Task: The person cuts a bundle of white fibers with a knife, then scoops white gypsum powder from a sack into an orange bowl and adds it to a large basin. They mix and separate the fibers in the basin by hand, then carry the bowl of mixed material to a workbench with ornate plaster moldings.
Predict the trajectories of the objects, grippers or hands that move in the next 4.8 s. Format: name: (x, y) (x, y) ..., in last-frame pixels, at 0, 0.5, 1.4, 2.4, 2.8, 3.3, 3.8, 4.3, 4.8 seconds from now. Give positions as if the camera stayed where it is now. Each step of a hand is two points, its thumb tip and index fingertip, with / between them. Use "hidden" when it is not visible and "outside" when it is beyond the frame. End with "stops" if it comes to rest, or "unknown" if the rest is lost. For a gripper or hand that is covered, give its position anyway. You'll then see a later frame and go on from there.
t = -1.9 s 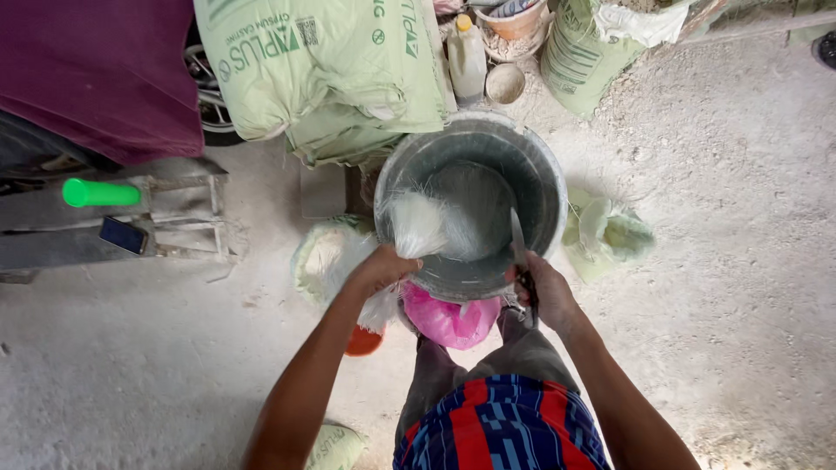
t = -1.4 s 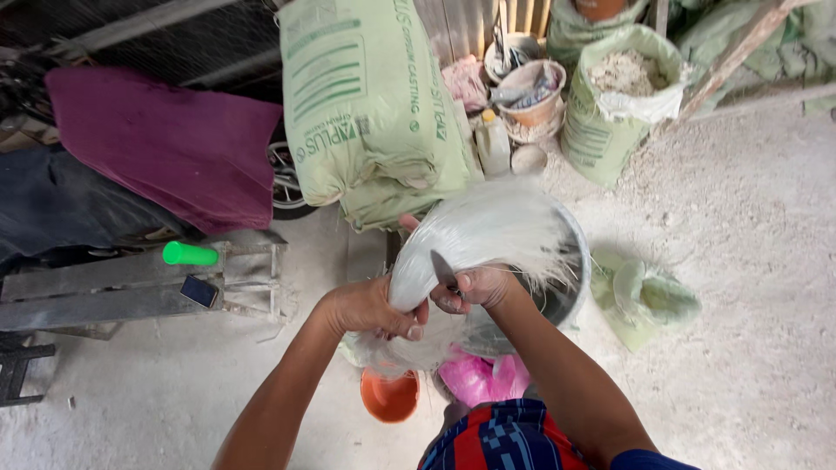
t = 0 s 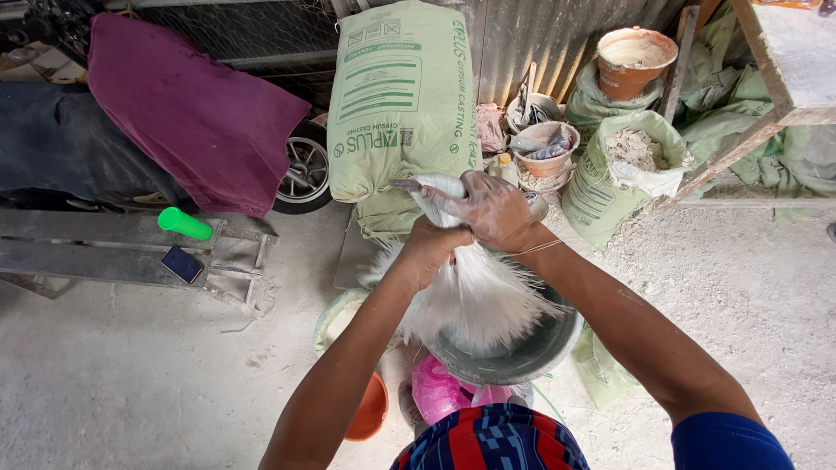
bundle of white fibers: (464, 281) (470, 301) (456, 297) (425, 250) (415, 227) (466, 251) (449, 215) (443, 265) (481, 254)
knife with dark handle: (421, 188) (436, 204) hidden (376, 86) (338, 17) (436, 19) (434, 13) (431, 7) (506, 86)
left hand: (473, 236)/(473, 227) (468, 238)/(460, 248) (454, 243)/(450, 254) (443, 215)/(422, 163) (372, 194)/(431, 166) (431, 270)/(478, 249) (446, 307)/(480, 258) (431, 292)/(500, 244) (490, 307)/(521, 268)
right hand: (454, 218)/(423, 190) (472, 217)/(471, 177) (458, 205)/(477, 196) (381, 164)/(373, 71) (348, 106)/(337, 33) (411, 85)/outside (424, 73)/(420, 51) (384, 123)/outside (479, 117)/(473, 53)

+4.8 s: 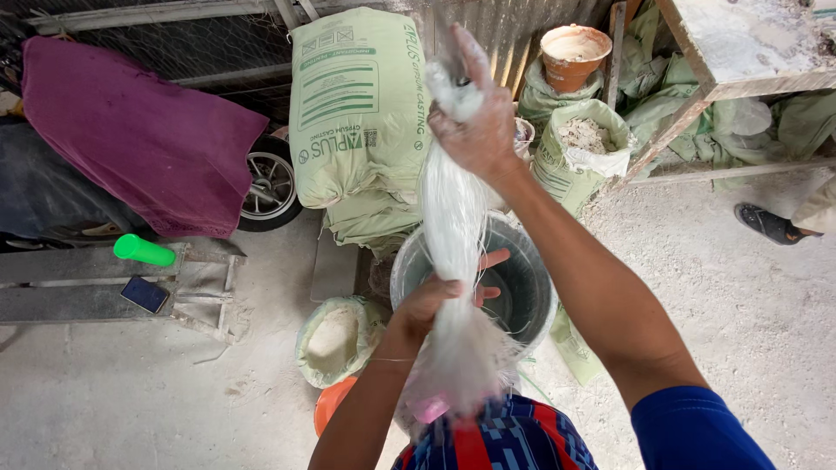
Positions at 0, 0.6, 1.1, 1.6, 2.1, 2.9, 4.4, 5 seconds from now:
bundle of white fibers: (455, 235) (464, 226) (431, 300) (416, 360) (428, 264) (454, 281) (435, 286) (405, 286)
knife with dark handle: (460, 72) (488, 171) (500, 214) (549, 356) (447, 280) (392, 251) (421, 216) (488, 159)
left hand: (469, 284)/(493, 247) (475, 294)/(481, 284) (421, 338)/(413, 343) (412, 347)/(402, 351) (428, 290)/(419, 285) (409, 311)/(426, 282) (431, 233)/(427, 247) (396, 250)/(394, 259)
right hand: (438, 105)/(426, 41) (488, 93)/(481, 46) (469, 247)/(521, 208) (544, 363)/(544, 352) (464, 291)/(423, 278) (466, 275)/(452, 251) (423, 216)/(426, 204) (478, 182)/(498, 158)

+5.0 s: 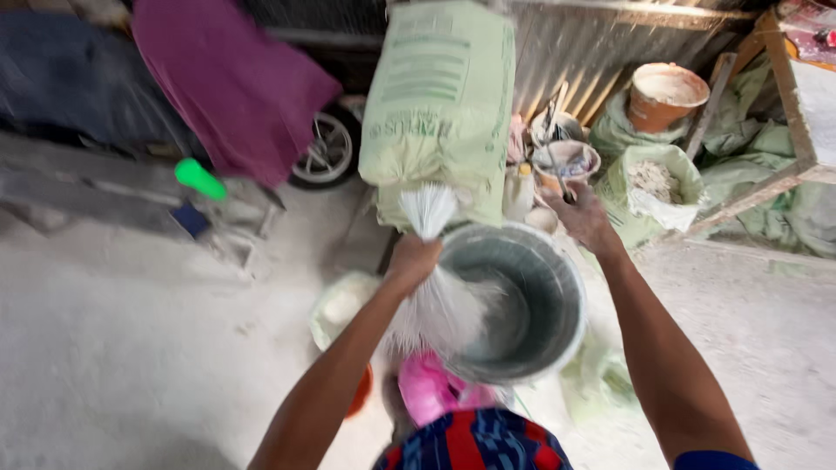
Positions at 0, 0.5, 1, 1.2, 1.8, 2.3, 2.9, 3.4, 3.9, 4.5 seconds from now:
bundle of white fibers: (431, 281) (478, 242) (543, 196) (577, 172) (565, 224) (498, 303) (482, 311) stops
knife with dark handle: (559, 180) hidden hidden hidden hidden (541, 266) (497, 226) (522, 260) (568, 352) (425, 441)
left hand: (443, 245)/(438, 253) (507, 209)/(473, 182) (420, 191)/(449, 186) (436, 225)/(440, 211) (432, 225)/(426, 224) (432, 229)/(426, 226) (488, 245)/(485, 242) (494, 250)/(494, 250) (503, 265)/(490, 261) (380, 460)/(358, 452)
right hand: (543, 201)/(568, 182) (467, 169)/(486, 117) unknown

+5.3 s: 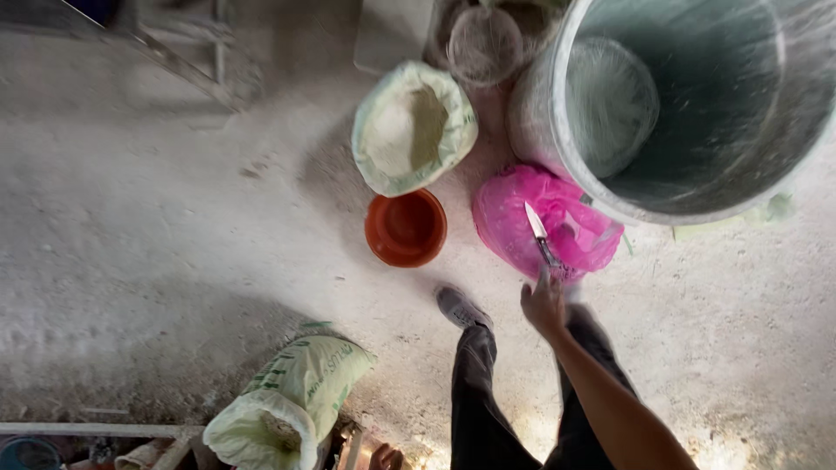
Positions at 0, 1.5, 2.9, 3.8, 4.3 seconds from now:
left hand: (408, 426)/(389, 419) (247, 203)/(246, 202) (336, 235)/(335, 232) stops
right hand: (523, 279)/(545, 252) (388, 232)/(386, 243) (372, 238)/(374, 235) (386, 230)/(383, 238) (371, 247)/(373, 250)

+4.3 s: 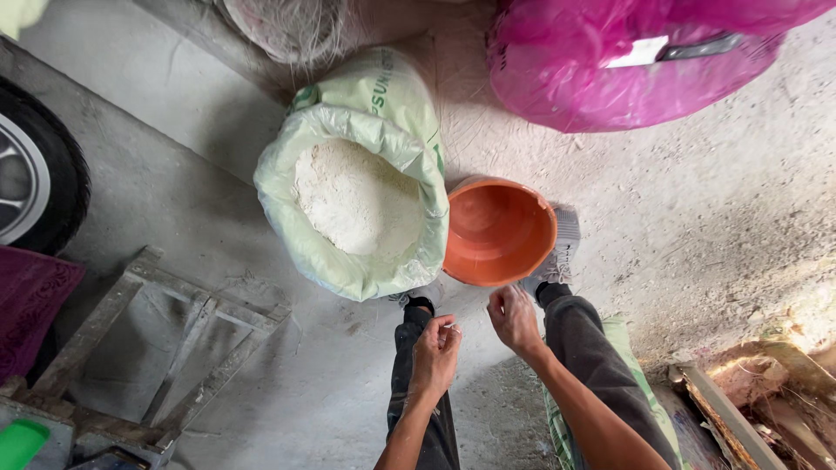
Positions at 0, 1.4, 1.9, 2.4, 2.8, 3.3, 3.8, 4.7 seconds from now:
left hand: (459, 326)/(453, 318) (471, 277)/(468, 277) (470, 256)/(460, 258) (480, 265)/(469, 270) (535, 190)/(512, 182) unknown
right hand: (488, 293)/(494, 292) (494, 308)/(496, 314) (471, 375)/(480, 385) (509, 311)/(510, 321) (524, 352)/(524, 354) (587, 344)/(582, 342) (488, 324)/(498, 322) (468, 169)/(452, 180)

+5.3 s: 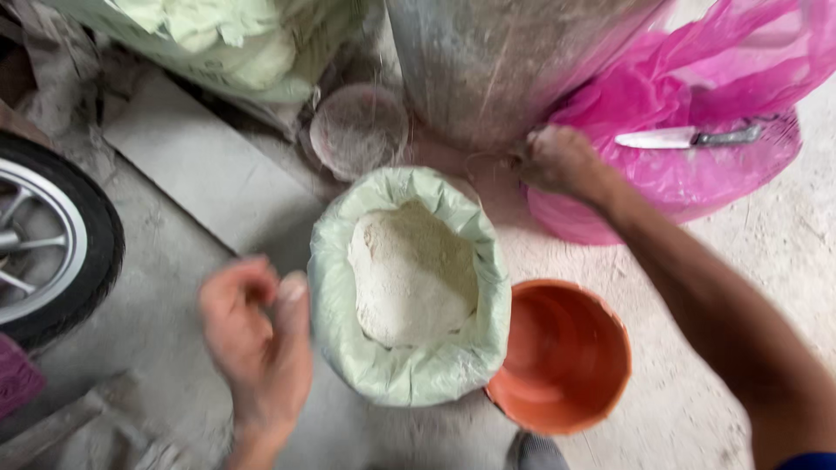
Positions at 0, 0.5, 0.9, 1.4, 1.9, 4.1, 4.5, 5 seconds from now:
small open green sack of gypsum powder: (411, 282) (411, 282) (411, 282) (411, 282) (411, 282) (411, 282) (419, 276) (407, 253)
thin white fiber strand: hidden (590, 64) (584, 79) (596, 90) (698, 15) hidden hidden hidden
left hand: (303, 288)/(268, 268) (583, 77)/(568, 1) (503, 66)/(489, 63) (569, 66)/(543, 78) (604, 101)/(575, 38) (336, 329)/(298, 316) (405, 324)/(350, 316) (353, 298)/(366, 278)
right hand: (503, 163)/(501, 159) (611, 61)/(598, 58) (668, 98)/(662, 93) (701, 2)/(686, 32) outside unknown

